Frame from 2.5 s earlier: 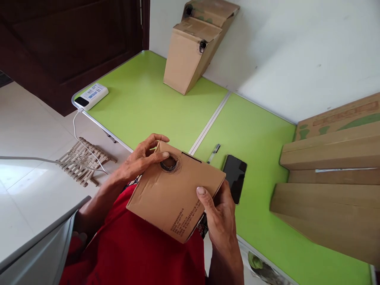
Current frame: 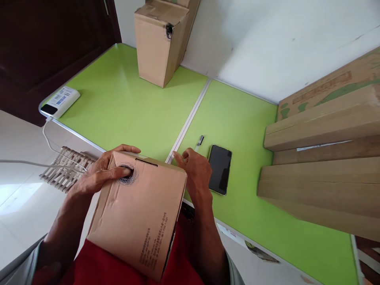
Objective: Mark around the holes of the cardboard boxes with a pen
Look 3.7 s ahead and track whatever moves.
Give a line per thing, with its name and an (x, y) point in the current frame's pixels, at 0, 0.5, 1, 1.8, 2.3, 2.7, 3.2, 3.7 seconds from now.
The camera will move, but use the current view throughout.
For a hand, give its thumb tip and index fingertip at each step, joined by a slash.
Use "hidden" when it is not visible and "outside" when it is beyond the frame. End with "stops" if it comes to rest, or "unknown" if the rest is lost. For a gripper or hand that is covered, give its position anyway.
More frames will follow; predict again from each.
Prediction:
flat cardboard box with printed text and white label: (138, 212) (154, 220) (147, 232) (158, 224) (158, 218) (160, 220) (160, 216) (164, 216)
black and grey pen: (197, 146) (222, 144) (155, 227) (231, 171) (191, 147) (199, 155) (205, 159) (200, 165)
black smartphone: (219, 169) (219, 169) (219, 169) (219, 169) (219, 169) (219, 169) (219, 169) (227, 172)
left hand: (130, 171)/(138, 152) (149, 180)/(152, 161) (151, 217)/(163, 160) (148, 212)/(159, 164) (148, 202)/(156, 161) (151, 204)/(159, 162) (152, 200)/(158, 161) (158, 196)/(162, 161)
right hand: (176, 153)/(182, 162) (207, 152)/(210, 157) (173, 200)/(168, 196) (233, 159)/(236, 167) (191, 155)/(194, 158) (198, 162)/(200, 165) (206, 167)/(208, 170) (210, 176)/(216, 175)

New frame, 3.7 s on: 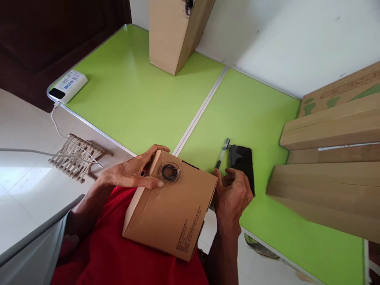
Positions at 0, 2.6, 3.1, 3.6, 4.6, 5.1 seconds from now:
flat cardboard box with printed text and white label: (170, 206) hidden hidden (140, 211) (138, 194) (149, 189)
black smartphone: (242, 166) (179, 220) (146, 211) (166, 204) (209, 152) hidden
right hand: (219, 170)/(224, 170) (217, 229)/(180, 201) (198, 208)/(150, 203) (213, 199)/(168, 194) (216, 149)/(208, 152) unknown

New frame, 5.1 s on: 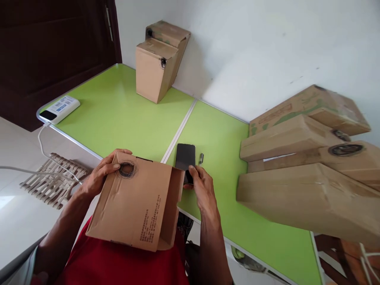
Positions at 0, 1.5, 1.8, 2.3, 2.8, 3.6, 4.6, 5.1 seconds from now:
flat cardboard box with printed text and white label: (137, 202) (321, 235) (305, 228) (320, 248) (303, 249) (339, 264) (315, 234) (282, 230)
left hand: (121, 164)/(129, 154) (279, 225)/(303, 192) (248, 219)/(261, 183) (248, 226)/(262, 204) (257, 228)/(256, 213) (265, 238)/(260, 209) (257, 228)/(262, 202) (220, 206)/(222, 188)

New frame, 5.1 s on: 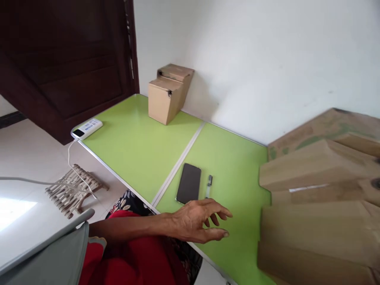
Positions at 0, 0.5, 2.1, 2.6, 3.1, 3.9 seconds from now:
plain taped cardboard box: (163, 101) (163, 101) (172, 191) (147, 264) (151, 222) (140, 206)
left hand: (226, 238)/(229, 217) (160, 119)/(157, 116) (131, 186)/(141, 167) (133, 196)/(157, 170) (115, 155)/(124, 167) (81, 160)/(118, 150)

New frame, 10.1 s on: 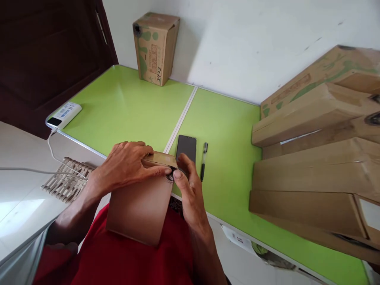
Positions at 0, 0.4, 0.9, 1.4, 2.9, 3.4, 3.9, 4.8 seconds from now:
black and grey pen: (204, 162) (204, 162) (205, 160) (246, 165) (211, 160) (206, 152) (206, 152) hidden
black smartphone: (186, 152) (186, 152) (186, 152) (186, 152) (186, 152) (184, 151) (180, 150) (167, 179)
left hand: (169, 163)/(151, 160) (166, 164)/(151, 164) (167, 165)/(152, 164) (169, 173)/(155, 160) (167, 179)/(153, 159) (166, 178)/(152, 158) (166, 177)/(152, 158) (161, 174)/(149, 160)
right hand: (170, 168)/(176, 153) (177, 164)/(178, 155) (203, 164)/(207, 167) (223, 157)/(230, 161) (204, 165)/(209, 175) (174, 163)/(191, 158) (177, 164)/(190, 161) (213, 186)/(176, 184)

